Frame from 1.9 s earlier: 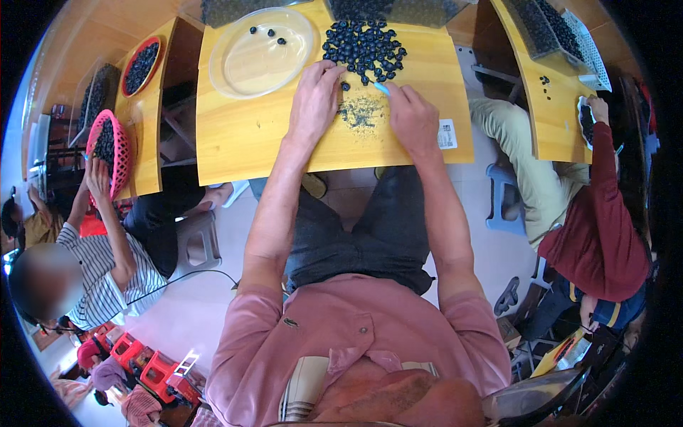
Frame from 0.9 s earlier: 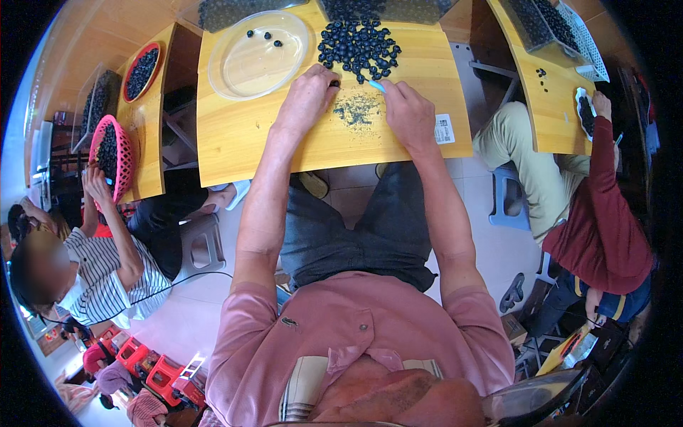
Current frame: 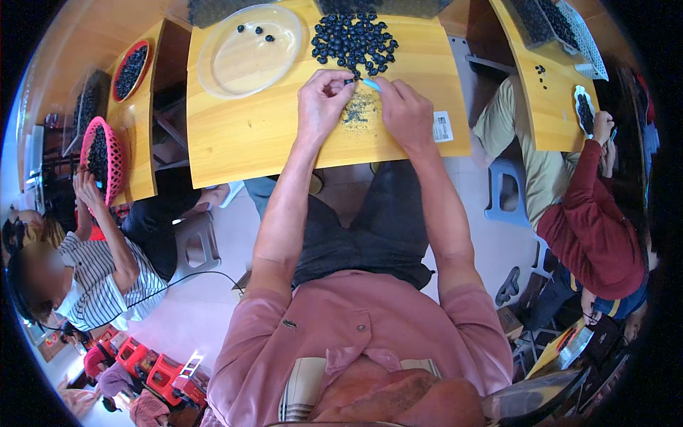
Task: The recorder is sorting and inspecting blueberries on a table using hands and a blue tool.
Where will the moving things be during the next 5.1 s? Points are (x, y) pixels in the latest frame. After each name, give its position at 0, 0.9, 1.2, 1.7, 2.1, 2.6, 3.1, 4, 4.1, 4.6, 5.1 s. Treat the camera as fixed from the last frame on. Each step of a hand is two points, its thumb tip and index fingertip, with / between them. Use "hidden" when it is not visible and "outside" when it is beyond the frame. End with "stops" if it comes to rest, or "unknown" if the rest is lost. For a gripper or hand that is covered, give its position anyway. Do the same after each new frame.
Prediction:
small dark berry: (349, 81) (350, 82) (348, 79) (343, 79) (343, 79) (348, 80) (352, 83) (347, 79) (334, 75) (281, 30) (281, 30)
small dark berry: hidden hidden hidden hidden hidden hidden hidden hidden hidden (323, 59) (326, 76)
left hand: (353, 86)/(350, 76) (353, 88)/(345, 68) (351, 84)/(348, 68) (346, 81)/(342, 73) (349, 83)/(343, 73) (352, 85)/(347, 70) (355, 89)/(349, 72) (349, 85)/(343, 69) (339, 79)/(334, 68) (310, 56)/(319, 42) (327, 78)/(328, 72)

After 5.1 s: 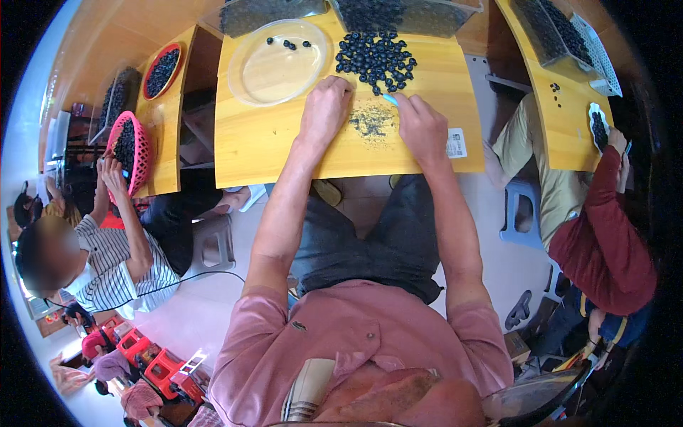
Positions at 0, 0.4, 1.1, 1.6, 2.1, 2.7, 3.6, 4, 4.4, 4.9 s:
small dark berry: (347, 91) (342, 91) (368, 97) (373, 99) (371, 97) (371, 98) (369, 96) (369, 98) (372, 99) (368, 95)
left hand: (349, 93)/(349, 87) (349, 95)/(348, 86) (373, 102)/(367, 86) (376, 104)/(368, 85) (373, 104)/(367, 83) (374, 104)/(367, 84) (372, 103)/(369, 92) (373, 102)/(369, 88) (374, 105)/(370, 89) (370, 100)/(366, 87)

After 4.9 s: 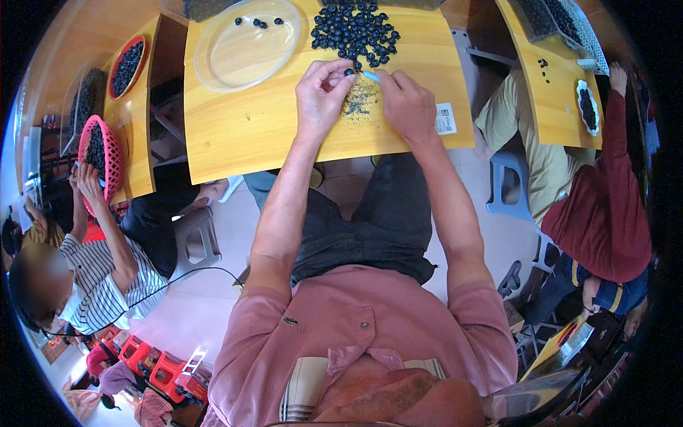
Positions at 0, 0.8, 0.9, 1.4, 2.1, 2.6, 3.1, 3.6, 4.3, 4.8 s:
small dark berry: (349, 72) (282, 26) stops
small dark berry: hidden (351, 54) (349, 54) (342, 70) (353, 77) (349, 75) (340, 70) (263, 28) stops
small dark berry: hidden hidden hidden hidden hidden hidden hidden (332, 49) (340, 64) (357, 71)
left hand: (352, 77)/(347, 63) (356, 59)/(352, 46) (355, 60)/(350, 48) (346, 74)/(341, 63) (356, 82)/(349, 66) (353, 81)/(343, 63) (340, 73)/(337, 64) (331, 55)/(325, 45) (343, 69)/(340, 58) (358, 78)/(353, 59)

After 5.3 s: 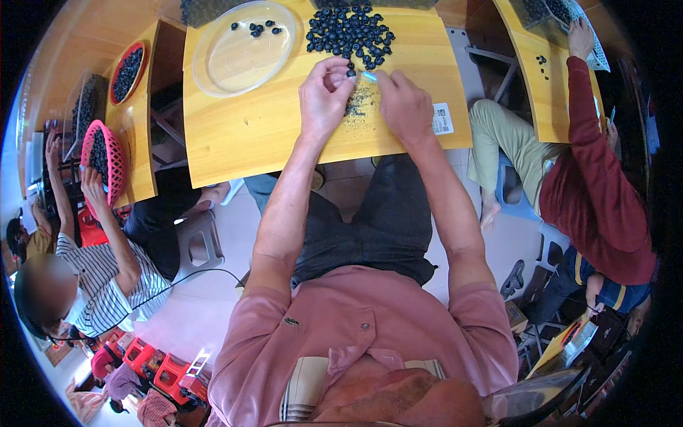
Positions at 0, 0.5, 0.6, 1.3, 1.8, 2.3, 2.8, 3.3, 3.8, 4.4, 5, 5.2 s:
small dark berry: (351, 73) (312, 57) (288, 47) (343, 69) (349, 72) (352, 72) (353, 73) (353, 72) (316, 63) (268, 31) stops
left hand: (353, 80)/(345, 62) (314, 61)/(312, 52) (293, 53)/(290, 44) (349, 74)/(343, 63) (352, 76)/(345, 62) (354, 78)/(347, 61) (355, 78)/(346, 60) (355, 78)/(346, 62) (318, 67)/(315, 55) (355, 68)/(345, 58) (343, 72)/(337, 62) (346, 73)/(340, 62)

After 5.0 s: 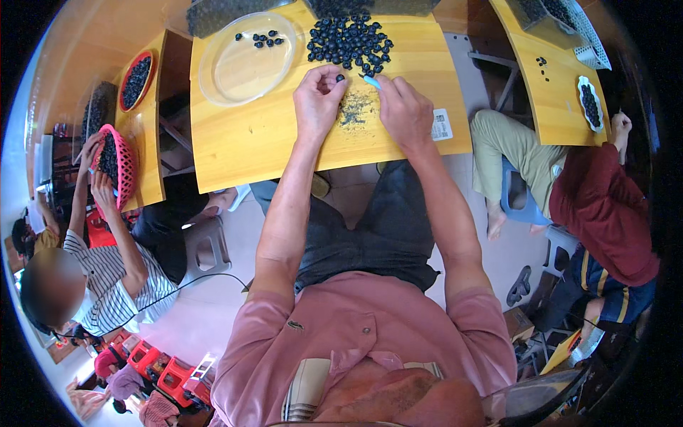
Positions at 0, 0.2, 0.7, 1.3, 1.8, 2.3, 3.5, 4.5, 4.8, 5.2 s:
small dark berry: (340, 78) (341, 77) (351, 82) (352, 81) (347, 78) (263, 53) (264, 47) stops
left hand: (345, 80)/(339, 71) (347, 82)/(342, 71) (354, 87)/(349, 70) (353, 89)/(346, 69) (350, 84)/(347, 71) (279, 52)/(276, 41) (347, 82)/(344, 73) (354, 86)/(344, 71) stops

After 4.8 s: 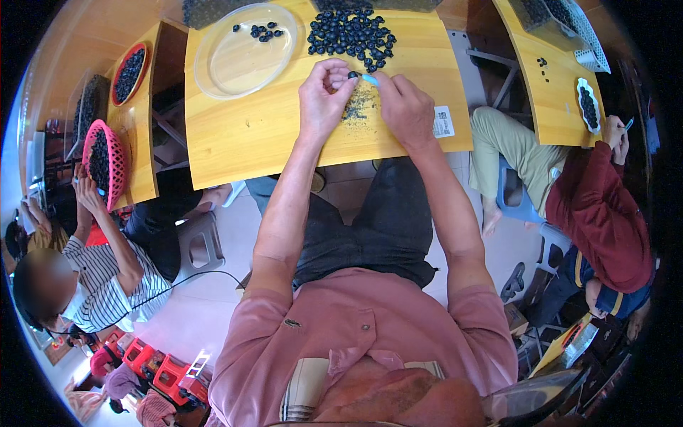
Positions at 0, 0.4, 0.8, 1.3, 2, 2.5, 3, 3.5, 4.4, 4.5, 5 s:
small dark berry: (353, 75) (356, 74) (287, 49) (229, 42) stops
small dark berry: hidden hidden hidden (329, 50) (341, 63) (343, 68) (350, 76) (353, 77) (347, 74) (319, 61) hidden
left hand: (355, 79)/(346, 63) (357, 82)/(350, 66) (290, 58)/(285, 49) (331, 56)/(325, 46) (344, 68)/(342, 56) (347, 72)/(343, 63) (354, 81)/(347, 64) (355, 83)/(350, 65) (348, 78)/(346, 69) (318, 67)/(316, 59) (312, 57)/(317, 46)

